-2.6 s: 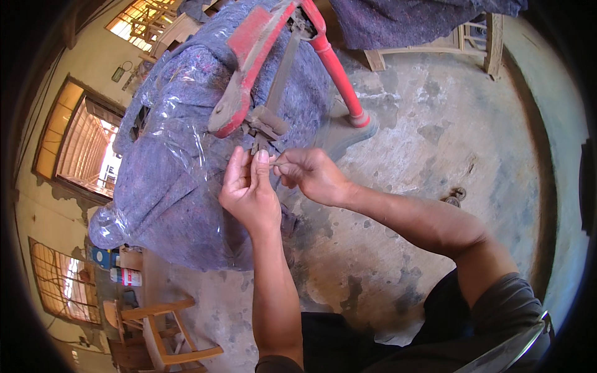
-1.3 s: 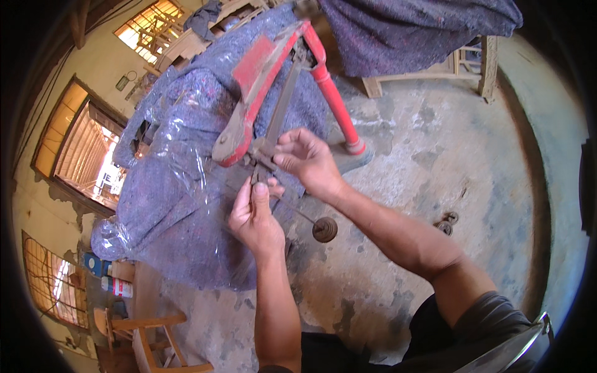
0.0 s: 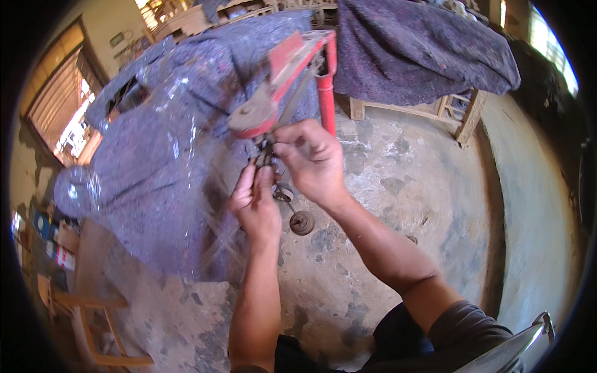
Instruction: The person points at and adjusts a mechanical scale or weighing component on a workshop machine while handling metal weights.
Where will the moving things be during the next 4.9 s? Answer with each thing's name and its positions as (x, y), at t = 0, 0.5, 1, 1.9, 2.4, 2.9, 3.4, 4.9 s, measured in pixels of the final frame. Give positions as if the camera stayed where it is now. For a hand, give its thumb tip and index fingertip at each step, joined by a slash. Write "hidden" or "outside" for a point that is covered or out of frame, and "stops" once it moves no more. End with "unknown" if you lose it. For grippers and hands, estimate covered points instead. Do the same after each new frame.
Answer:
metal weight hanger rod with disc weights: (301, 222) (294, 225) (287, 228) (293, 232) (299, 239) (306, 230) (292, 223) (296, 222)
left hand: (265, 167)/(261, 155) (285, 185)/(293, 173) (285, 177)/(295, 170) (271, 154)/(264, 135) (257, 150)/(260, 141) (248, 154)/(254, 149) (241, 151)/(250, 147) (232, 213)/(215, 193)
right hand: (279, 150)/(281, 141) (279, 191)/(289, 176) (285, 166)/(280, 170) (289, 160)/(278, 174) (265, 166)/(263, 184) (256, 170)/(255, 186) (254, 176)/(252, 176) (273, 157)/(263, 143)

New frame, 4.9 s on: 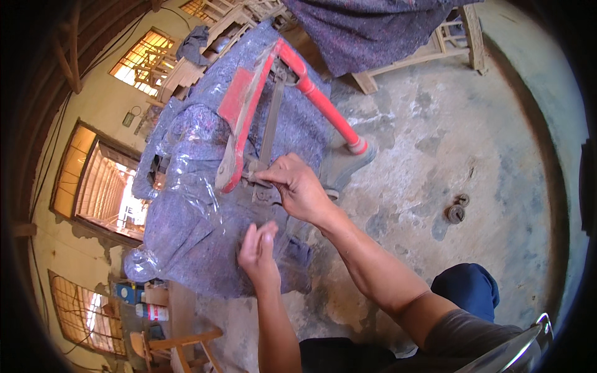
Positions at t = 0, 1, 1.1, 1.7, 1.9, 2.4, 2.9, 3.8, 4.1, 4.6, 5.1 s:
cylindrical metal sliding poise weight: (260, 172) (285, 85) (285, 85) (285, 85) (285, 85) (285, 85) (281, 87) (269, 170) (273, 173) (257, 167) (269, 135)
left hand: (267, 236)/(252, 223) (302, 257)/(292, 246) (304, 256)/(292, 244) (330, 258)/(320, 242) (332, 253)/(325, 239) (330, 281)/(328, 273) (324, 281)/(310, 273) (387, 224)/(377, 216) (390, 241)/(384, 230) (376, 291)/(364, 286) (381, 286)/(371, 279)
right hand: (277, 182)/(261, 177) (353, 145)/(347, 132) (351, 148)/(345, 139) (351, 148)/(344, 138) (348, 135)/(342, 126) (311, 109)/(299, 79) (292, 113)/(283, 84) (289, 177)/(254, 154) (296, 161)/(261, 146) (275, 179)/(250, 174) (306, 115)/(290, 98)

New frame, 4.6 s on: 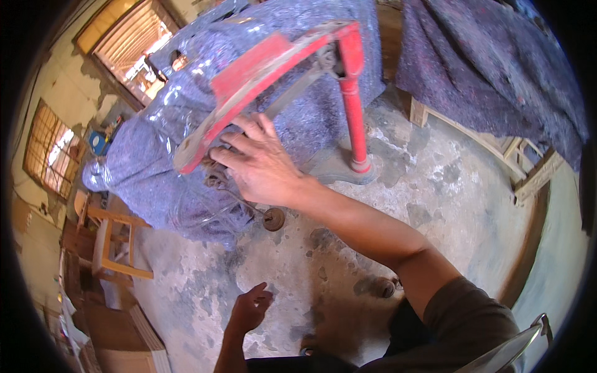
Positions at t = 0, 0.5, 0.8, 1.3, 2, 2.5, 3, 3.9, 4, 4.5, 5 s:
cylindrical metal sliding poise weight: (233, 142) (268, 113) (268, 113) (265, 119) (259, 123) (258, 120) (260, 122) (251, 130) stops
left hand: (270, 299)/(266, 286) (276, 299)/(274, 285) (280, 302)/(278, 287) (287, 295)/(286, 279) (293, 284)/(291, 268) (280, 229)/(250, 217) (285, 218)/(271, 206) (279, 231)/(266, 219) (276, 233)/(263, 221) (263, 245)/(240, 227) (267, 250)/(244, 233)
right hand: (238, 169)/(216, 154) (317, 119)/(313, 92) (306, 126)/(298, 113) (282, 139)/(267, 106) (283, 140)/(263, 107) (272, 139)/(256, 108) (272, 140)/(255, 108) (279, 136)/(266, 116) (279, 137)/(269, 128) (280, 140)/(268, 132) (276, 140)/(262, 127)

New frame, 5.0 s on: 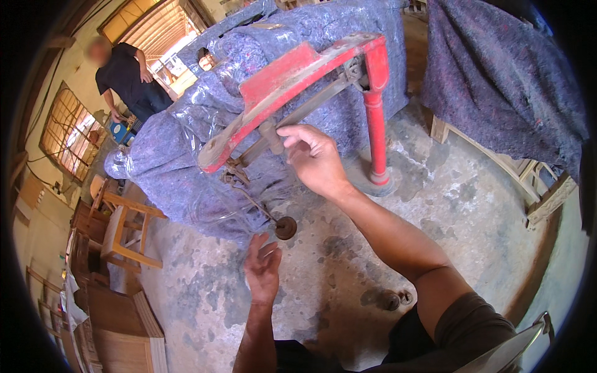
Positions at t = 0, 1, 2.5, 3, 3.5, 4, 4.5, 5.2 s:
cylindrical metal sliding poise weight: (271, 137) (262, 147) (257, 153) (254, 156) stops
left hand: (279, 253)/(258, 234) (274, 255)/(255, 236) (282, 255)/(264, 235) (281, 256)/(261, 235) (308, 279)/(303, 254) (311, 295)/(313, 267) (307, 296)/(309, 271) (302, 292)/(303, 271)
right hand: (297, 148)/(284, 135) (292, 153)/(280, 141) (286, 157)/(273, 140) (278, 165)/(267, 142) (278, 168)/(270, 138) (277, 163)/(270, 130) (273, 176)/(251, 149) (284, 232)/(278, 223)

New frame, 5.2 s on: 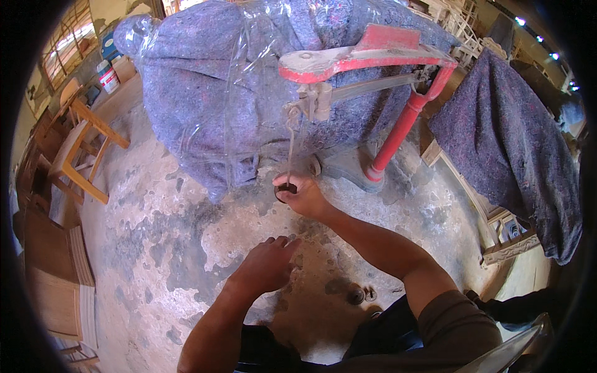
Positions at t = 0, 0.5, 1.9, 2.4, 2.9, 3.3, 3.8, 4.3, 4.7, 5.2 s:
metal weight hanger rod with disc weights: (285, 190) (296, 186) (293, 195) (302, 189) (293, 187) (292, 190) (308, 187) (304, 198) (304, 198) (298, 182)
right hand: (280, 195)/(276, 183) (286, 184)/(287, 157) (274, 189)/(273, 189) (281, 185)/(277, 184) (280, 185)/(274, 181) (277, 195)/(271, 187) (311, 197)/(303, 181) (314, 218)/(306, 205) (313, 212)/(308, 196) (295, 185)/(293, 167)

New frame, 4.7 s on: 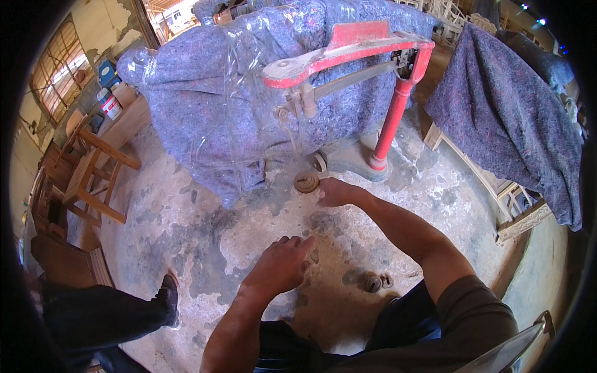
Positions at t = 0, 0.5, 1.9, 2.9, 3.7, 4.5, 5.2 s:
metal weight hanger rod with disc weights: (306, 182) (296, 176) (311, 184) (295, 185) (305, 183) (291, 181) (296, 189)
left hand: (306, 265)/(309, 241) (302, 265)/(305, 241) (268, 121)/(253, 105) (303, 120)/(275, 101) (292, 121)/(265, 104) (290, 191)/(262, 169) (309, 192)/(290, 176)
right hand: (321, 206)/(314, 192) (300, 182)/(297, 166) (326, 178)/(319, 164) (444, 240)/(444, 230) (340, 248)/(325, 242) (330, 123)/(326, 112) (333, 130)/(329, 123)

